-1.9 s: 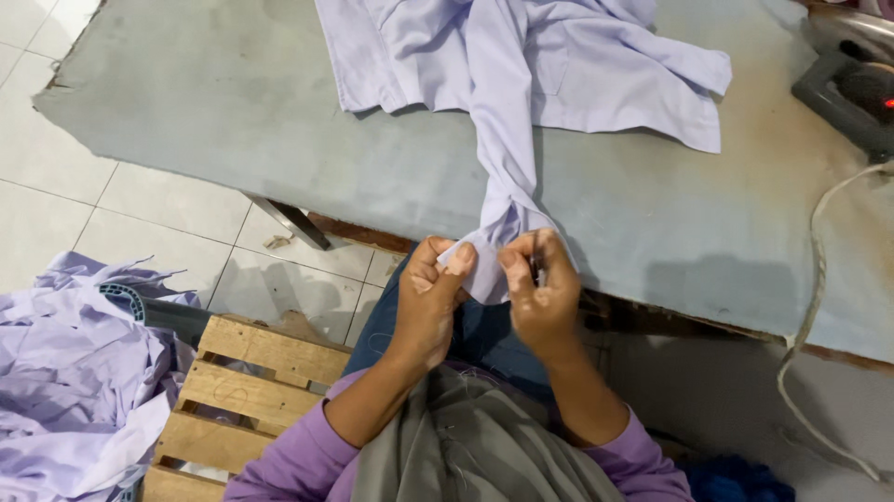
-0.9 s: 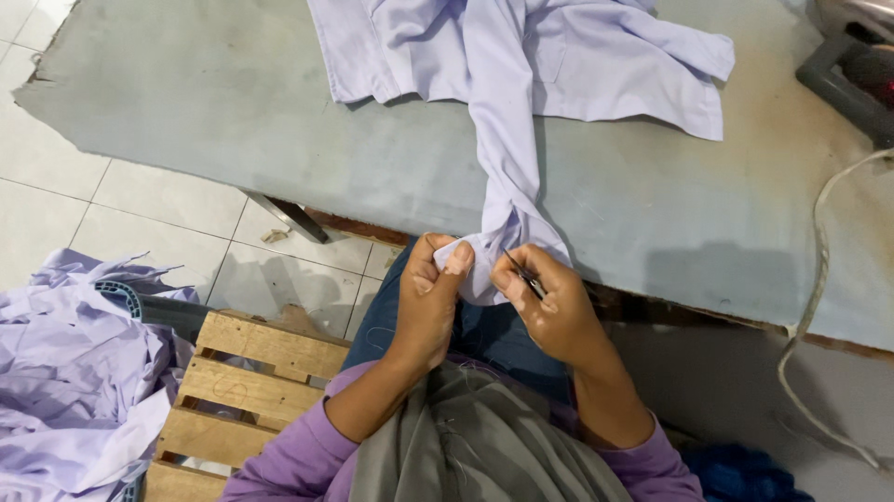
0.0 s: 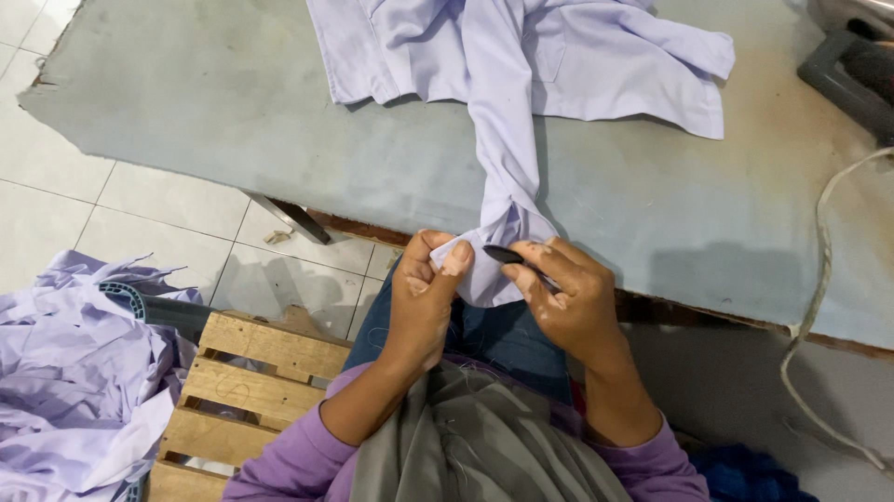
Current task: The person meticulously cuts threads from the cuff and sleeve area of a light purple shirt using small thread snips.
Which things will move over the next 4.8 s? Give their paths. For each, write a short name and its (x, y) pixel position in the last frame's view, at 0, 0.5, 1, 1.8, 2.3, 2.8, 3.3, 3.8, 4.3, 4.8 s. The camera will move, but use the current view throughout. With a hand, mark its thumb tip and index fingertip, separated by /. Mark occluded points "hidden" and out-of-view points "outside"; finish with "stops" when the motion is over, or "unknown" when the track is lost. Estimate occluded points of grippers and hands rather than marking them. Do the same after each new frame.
small black thread snips: (522, 264) (508, 283) (520, 272) (536, 279) (543, 282) (525, 275) (532, 277) (507, 349) (535, 280) (534, 284)
left hand: (463, 254)/(460, 257) (474, 258)/(468, 263) (453, 247)/(452, 251) (464, 250)/(453, 254) (451, 243)/(445, 250) (457, 252)/(448, 257) (454, 254)/(442, 257) (448, 251)/(439, 253) (475, 257)/(451, 258) (450, 243)/(438, 250)
right hand: (508, 271)/(511, 256) (498, 265)/(488, 266) (477, 272)/(489, 257) (512, 261)/(510, 270) (525, 290)/(535, 272) (506, 282)/(515, 271) (515, 279)/(521, 274) (474, 355)/(468, 357) (504, 261)/(503, 268) (512, 296)/(515, 283)

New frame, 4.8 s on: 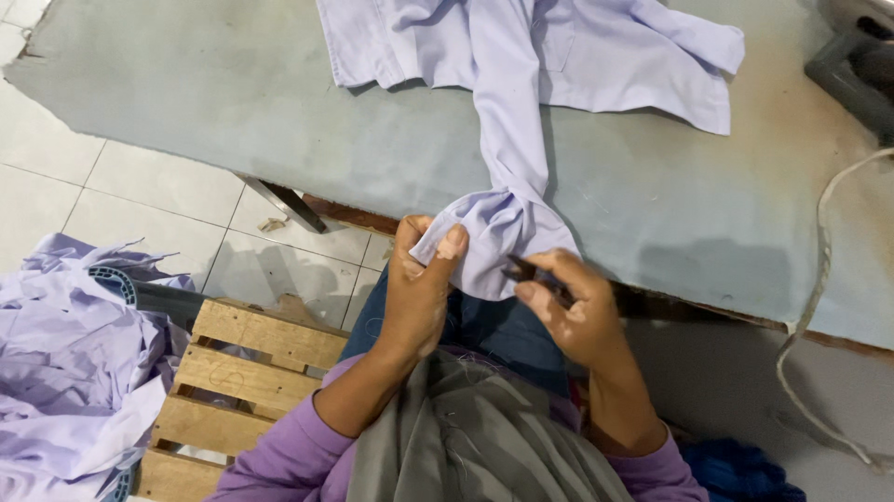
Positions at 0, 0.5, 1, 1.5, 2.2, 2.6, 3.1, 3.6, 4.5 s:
light purple long-sleeved shirt: (507, 67) (512, 68) (511, 68) (508, 66) (504, 96) (503, 95) (501, 97) (500, 90) (502, 77)
small black thread snips: (539, 278) (536, 271) (532, 274) (571, 304) (549, 331) (559, 286) (552, 289) (557, 342) (553, 281)
left hand: (454, 234)/(442, 241) (472, 241)/(452, 248) (478, 246)/(455, 253) (459, 252)/(469, 258) (463, 263)/(482, 261) (472, 269)/(487, 266) (482, 275)/(497, 274) (472, 267)/(488, 265) (470, 256)/(478, 243)
right hand: (517, 289)/(520, 276) (522, 278)/(528, 274) (516, 277)/(523, 274) (522, 308)/(534, 330) (506, 337)/(504, 342) (522, 276)/(526, 265) (512, 284)/(518, 269) (513, 356)/(524, 364) (534, 294)/(542, 276)

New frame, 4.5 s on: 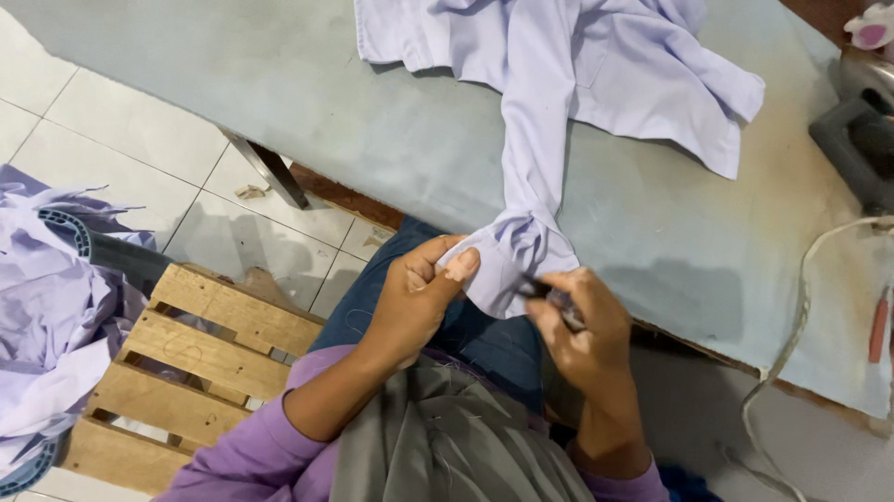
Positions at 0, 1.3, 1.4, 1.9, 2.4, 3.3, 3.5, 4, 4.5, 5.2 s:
small black thread snips: (553, 298) (552, 287) (536, 289) (558, 289) (526, 315) (546, 279) (547, 281) (549, 279) (553, 282) (537, 344)
left hand: (475, 262)/(483, 249) (506, 290)/(513, 279) (507, 288)/(509, 291) (499, 275)/(503, 261) (495, 281)/(496, 269) (501, 283)/(506, 270) (503, 288)/(508, 271) (501, 288)/(506, 271) (515, 298)/(517, 281) (503, 278)/(508, 260)
right hand: (532, 309)/(543, 292) (520, 267)/(516, 263) (524, 267)/(517, 266) (516, 272)/(524, 265) (493, 322)/(503, 310) (532, 281)/(541, 275) (527, 279)/(538, 274) (536, 287)/(550, 276) (535, 281)/(543, 276) (498, 351)/(507, 350)

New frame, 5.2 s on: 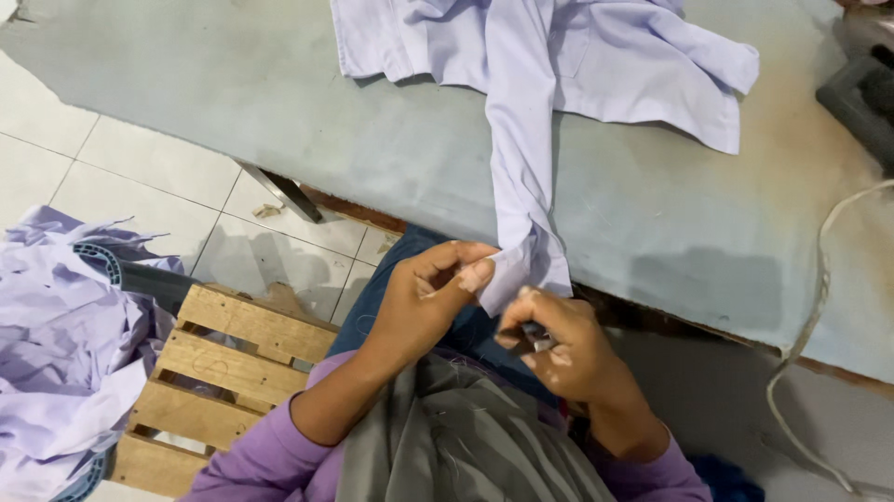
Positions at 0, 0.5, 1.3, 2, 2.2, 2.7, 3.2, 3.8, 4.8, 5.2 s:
light purple long-sleeved shirt: (521, 75) (530, 72) (522, 81) (517, 94) (508, 95) (508, 97) (513, 98) (515, 94) (526, 96) (524, 96)
small black thread snips: (532, 336) (551, 291) (559, 273) (528, 221) (509, 207) (518, 294) (517, 288) (539, 271) (502, 332) (500, 328)
left hand: (492, 274)/(497, 256) (504, 286)/(511, 271) (393, 251)/(400, 258) (446, 291)/(439, 251) (433, 293)/(428, 255) (465, 319)/(467, 266) (464, 300)/(467, 287) (474, 294)/(481, 295) (478, 302)/(479, 290) (480, 303)/(481, 288)
right hand: (493, 346)/(504, 344) (529, 287)/(542, 283) (527, 273)/(536, 264) (515, 230)/(516, 204) (517, 234)/(517, 212) (479, 295)/(477, 277) (485, 295)/(485, 283) (532, 274)/(524, 249) (502, 323)/(477, 343) (498, 321)/(480, 347)

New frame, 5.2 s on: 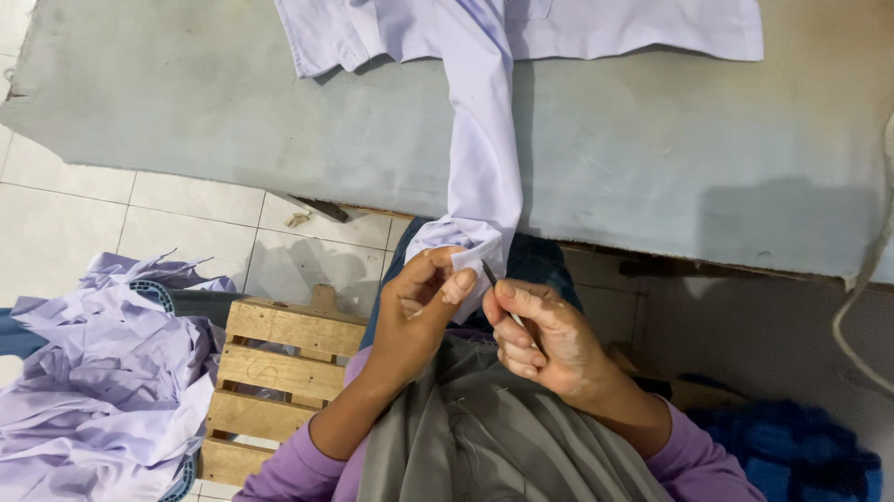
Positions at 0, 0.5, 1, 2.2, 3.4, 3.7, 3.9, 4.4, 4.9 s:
light purple long-sleeved shirt: (479, 52) (482, 53) (472, 56) (486, 1) (476, 2) stops
small black thread snips: (507, 301) (510, 303) (519, 303) (527, 181) (509, 207) (524, 208) (538, 216) (551, 184) (514, 223)
left hand: (475, 280)/(474, 265) (476, 288)/(475, 268) (471, 279)/(478, 264) (499, 233)/(476, 196) (485, 217)/(480, 220) (489, 217)/(484, 220) (486, 215)/(479, 214) (483, 218)/(480, 213) (479, 216)/(469, 210)
right hand: (505, 294)/(490, 323) (508, 295)/(492, 326) (484, 299)/(513, 270) (527, 193)/(521, 188) (515, 219)/(499, 207) (514, 218)/(504, 210) (512, 221)/(507, 208) (524, 215)/(513, 200) (493, 217)/(494, 222)

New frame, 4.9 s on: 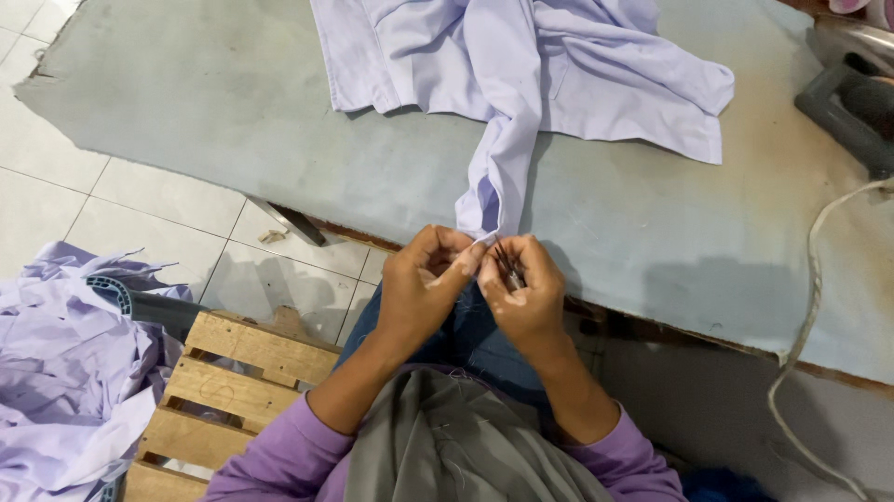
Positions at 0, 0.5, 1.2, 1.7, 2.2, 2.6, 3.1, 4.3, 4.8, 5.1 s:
light purple long-sleeved shirt: (507, 81) (506, 81) (492, 80) (494, 96) (491, 83) (491, 88) (499, 92) (503, 45) (469, 52) (506, 105)
small black thread snips: (511, 269) (529, 248) (539, 268) (541, 261) (516, 310) (543, 316) (548, 331) (655, 198) (713, 120) (783, 184)
left hand: (484, 258)/(474, 252) (477, 262)/(462, 261) (482, 307)/(470, 303) (483, 290)/(480, 284) (474, 303)/(468, 304) (473, 280)/(467, 270) (503, 292)/(505, 288) (191, 136)/(205, 131) (324, 153)/(205, 69) (323, 172)/(286, 221)
right hand: (492, 262)/(494, 266) (491, 261)/(496, 255) (498, 286)/(504, 281) (497, 282)/(503, 281) (486, 310)/(493, 301) (528, 301)/(518, 290) (534, 305)/(524, 295) (632, 188)/(614, 175) (684, 129)/(686, 136) (747, 192)/(771, 225)

